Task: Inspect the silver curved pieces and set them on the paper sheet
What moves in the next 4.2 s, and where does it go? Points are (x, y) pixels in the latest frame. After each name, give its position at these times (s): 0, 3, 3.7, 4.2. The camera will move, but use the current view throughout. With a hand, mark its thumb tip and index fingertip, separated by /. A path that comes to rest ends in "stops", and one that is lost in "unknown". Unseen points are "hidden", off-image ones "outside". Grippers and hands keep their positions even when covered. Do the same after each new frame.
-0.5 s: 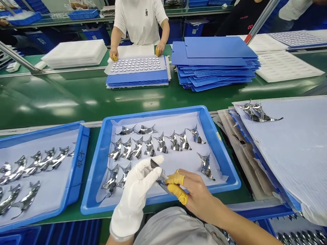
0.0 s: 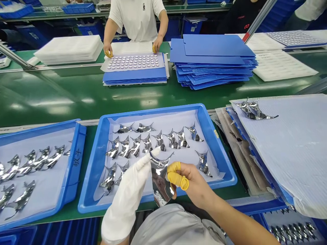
silver curved piece: (161, 178) (156, 184) (155, 179) (161, 176)
left hand: (145, 170)/(149, 158) (145, 167)/(149, 157) (146, 171)/(149, 157) (155, 178)/(151, 165)
right hand: (166, 176)/(171, 183) (164, 190)/(166, 191) (167, 191)/(163, 197) (168, 175)/(166, 181)

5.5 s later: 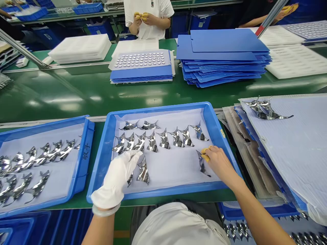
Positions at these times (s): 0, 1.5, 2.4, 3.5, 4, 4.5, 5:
silver curved piece: (203, 163) (166, 171) (165, 180) (162, 181) (158, 186) (161, 181) (163, 176)
left hand: (142, 152)/(142, 152) (166, 169)/(160, 148) unknown
right hand: (207, 154)/(202, 154) (172, 173)/(178, 180) (173, 170)/(176, 179) (170, 179)/(174, 184) (161, 195)/(168, 191) (170, 183)/(173, 187) (173, 185)/(172, 190)

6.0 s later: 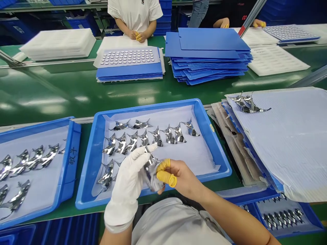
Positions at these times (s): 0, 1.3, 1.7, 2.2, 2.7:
silver curved piece: (152, 172) (156, 167) (143, 173) (141, 166) (141, 166)
left hand: (148, 157)/(150, 147) (18, 207)/outside (53, 195)/(50, 201) (1, 179)/(7, 175) (50, 145)/(48, 143)
right hand: (155, 176)/(159, 179) (140, 164)/(141, 169) (115, 171)/(119, 177) (61, 139)/(63, 139) (70, 139)/(71, 135)

